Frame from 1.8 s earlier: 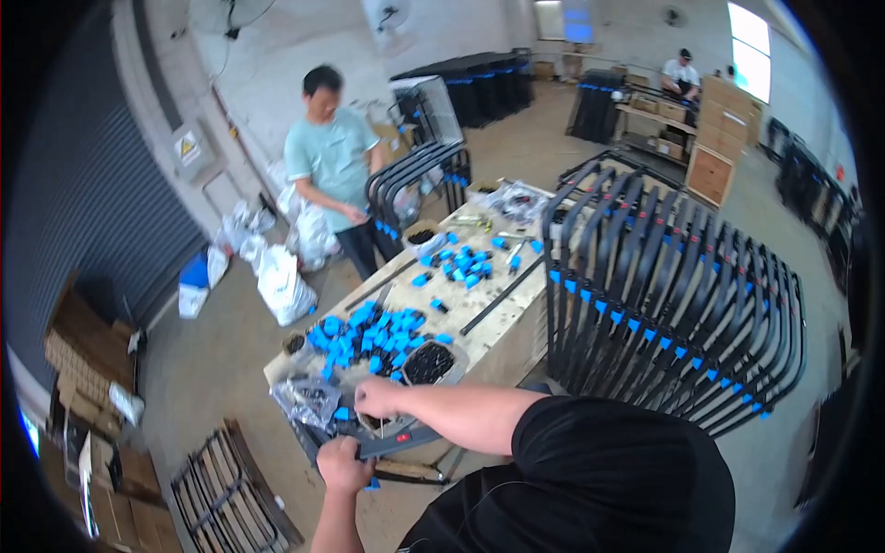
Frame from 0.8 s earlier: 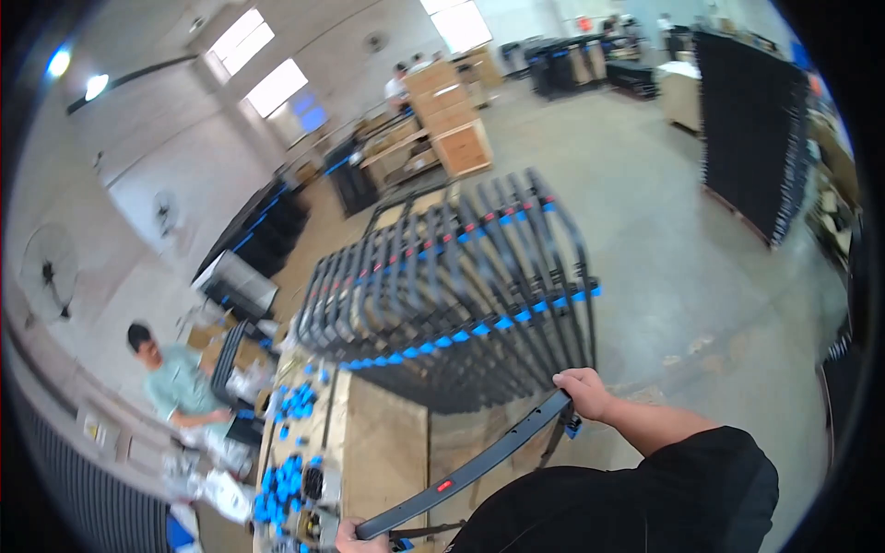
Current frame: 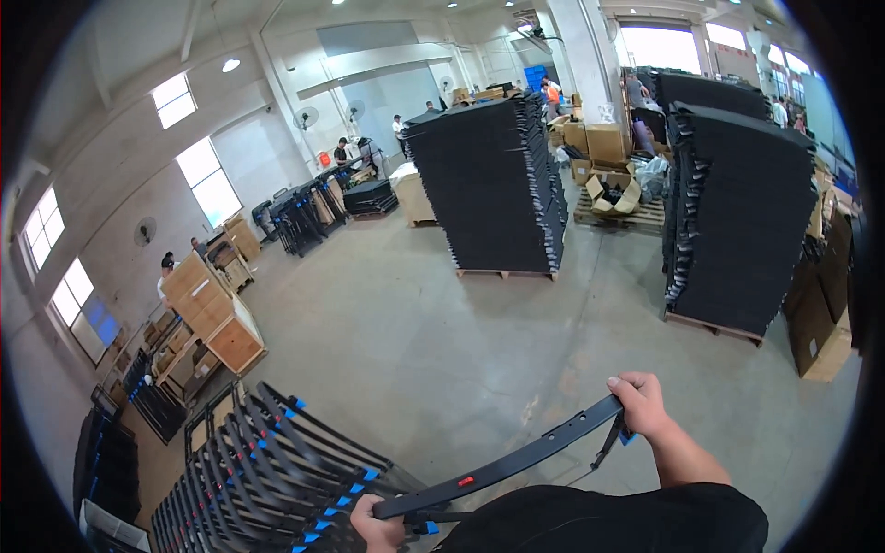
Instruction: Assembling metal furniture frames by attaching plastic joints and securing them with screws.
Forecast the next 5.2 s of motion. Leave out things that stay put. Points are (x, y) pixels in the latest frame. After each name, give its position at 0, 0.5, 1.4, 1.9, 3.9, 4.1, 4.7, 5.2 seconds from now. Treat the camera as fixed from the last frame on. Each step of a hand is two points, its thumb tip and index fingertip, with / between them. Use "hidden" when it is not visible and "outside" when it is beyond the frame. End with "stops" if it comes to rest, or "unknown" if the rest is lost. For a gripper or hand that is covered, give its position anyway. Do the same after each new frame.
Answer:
black metal frame with red button and blue joints: (501, 467) (425, 375) (299, 387) (300, 396) (314, 440) stops
left hand: (395, 503)/(384, 510) (374, 419)/(361, 427) (320, 449)/(324, 458) (327, 430)/(327, 429) (491, 420)/(498, 423) (502, 398)/(508, 405) (519, 515)/(527, 519) (599, 537)/(608, 531)
right hand: (612, 384)/(619, 405) (518, 280)/(524, 297) (274, 305)/(286, 310) (261, 365)/(269, 366) (327, 372)/(328, 370) (352, 404)/(353, 400) (419, 472)/(416, 470) outside

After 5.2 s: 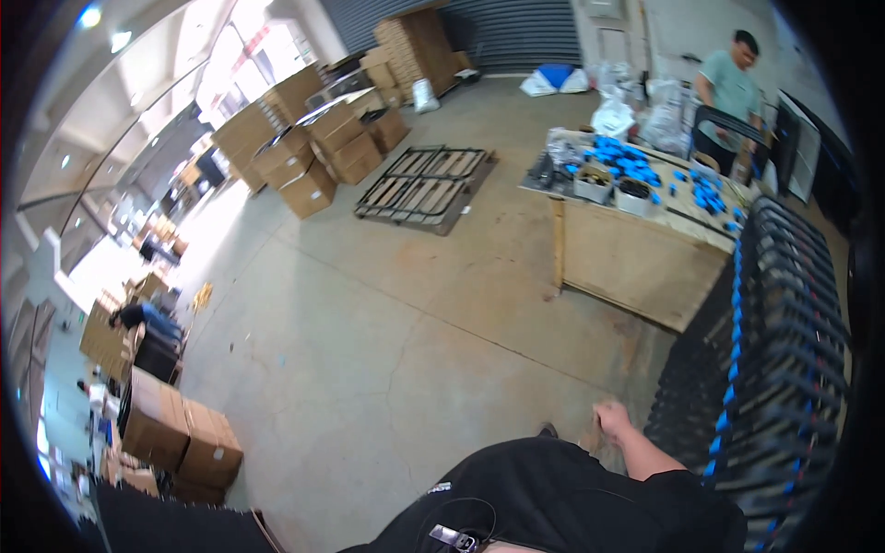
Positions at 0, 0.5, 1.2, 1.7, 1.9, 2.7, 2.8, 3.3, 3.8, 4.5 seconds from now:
left hand: (440, 473)/(433, 475) (425, 422)/(422, 429) (371, 292)/(373, 295) (402, 244)/(399, 251) (395, 227)/(393, 233) (388, 212)/(387, 218) (386, 217)/(385, 223) (367, 184)/(367, 188) (341, 189)/(339, 193) (361, 215)/(360, 216)
right hand: (595, 408)/(597, 412) (433, 104)/(424, 81) (404, 74)/(403, 58) (429, 45)/(427, 32) (419, 47)/(416, 34) (483, 150)/(483, 155) (479, 166)/(482, 170) (453, 117)/(453, 119) (429, 176)/(437, 177) (376, 216)/(377, 219)

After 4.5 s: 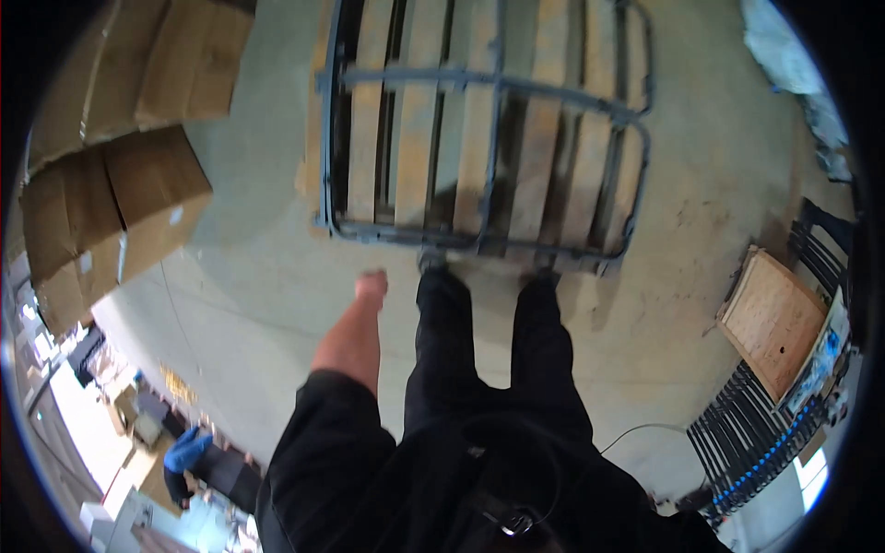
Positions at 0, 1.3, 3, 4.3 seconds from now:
bare black U-shaped metal frame: (412, 111) (355, 75) (671, 175) (792, 322)
left hand: (387, 290)/(383, 290) (154, 141)/(176, 155) (770, 513)/(809, 449) (725, 546)/(746, 543)
right hand: (618, 479)/(619, 478) (616, 418)/(614, 414) (642, 424)/(637, 419) unknown

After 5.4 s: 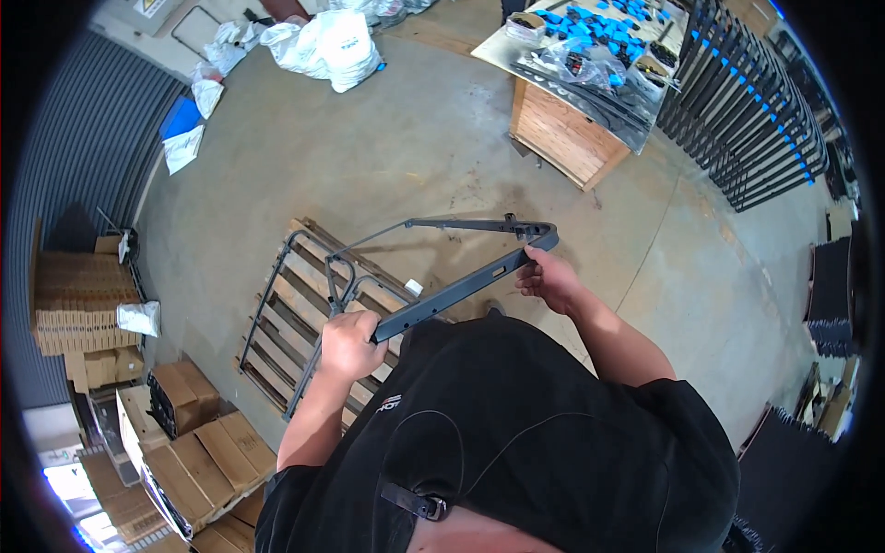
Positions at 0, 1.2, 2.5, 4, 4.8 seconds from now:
bare black U-shaped metal frame: (449, 283) (526, 108) (769, 136) (716, 63) (636, 68)
left hand: (381, 332)/(375, 328) (442, 66)/(442, 56) (487, 200)/(475, 205) (461, 246)/(456, 258) (456, 335)/(453, 345)
right hand: (530, 247)/(524, 264) (621, 146)/(638, 146) (772, 188)/(777, 202) (687, 63)/(682, 67) (638, 181)/(637, 185)

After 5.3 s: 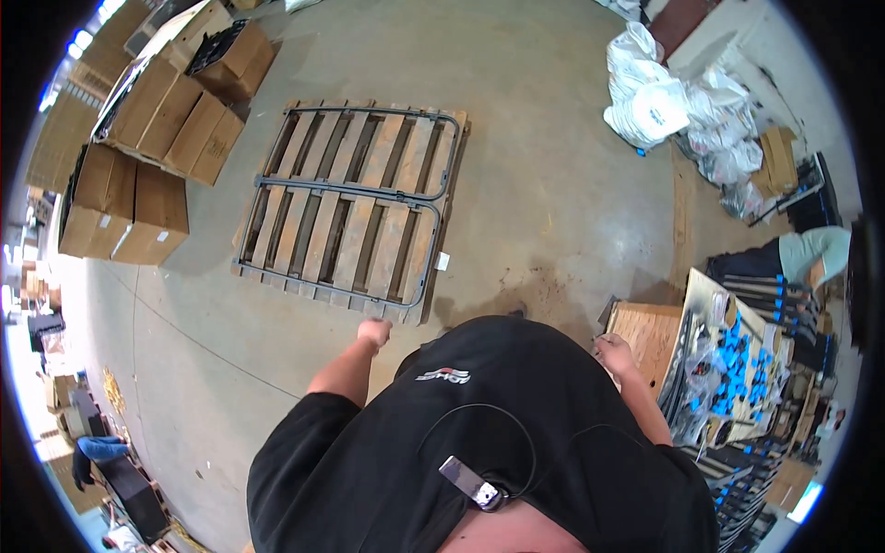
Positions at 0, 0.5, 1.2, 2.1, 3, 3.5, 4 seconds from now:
bare black U-shaped metal frame: (339, 246) (339, 246) (339, 246) (394, 271) (393, 279) (392, 268) (292, 230)
bare black U-shaped metal frame: (359, 152) (359, 152) (359, 152) (359, 152) (437, 164) (411, 138) (346, 66)
left hand: (390, 326)/(389, 331) (404, 370)/(401, 373) (404, 291)/(407, 296) (439, 234)/(432, 243) (439, 250)/(429, 254) (430, 245)/(420, 248) (301, 201)/(289, 205)
right hand: (600, 341)/(599, 342) (587, 226)/(593, 229) (512, 135)/(516, 138) (573, 136)/(577, 137) (455, 151)/(457, 154) (444, 114)/(446, 115) (345, 10)/(348, 11)

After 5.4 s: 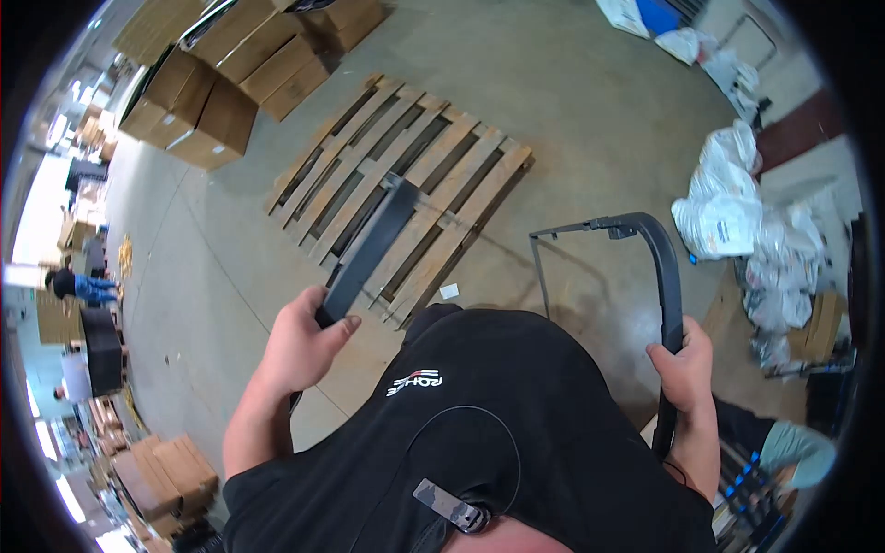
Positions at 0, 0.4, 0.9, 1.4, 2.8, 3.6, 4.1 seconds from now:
bare black U-shaped metal frame: (362, 263) (312, 310) (346, 459) outside (575, 529) (622, 542) (622, 542)
bare black U-shaped metal frame: (650, 318) (595, 448) (534, 536) (558, 534) (615, 526) stops
left hand: (350, 325)/(331, 318) (280, 344)/(270, 325) (324, 381)/(317, 354) (525, 532)/(519, 522) (663, 465)/(660, 467) (607, 480)/(601, 480) (476, 416)/(478, 408)
right hand: (654, 347)/(663, 336) (595, 466)/(605, 456) outside (589, 544)/(594, 539) outside outside outside

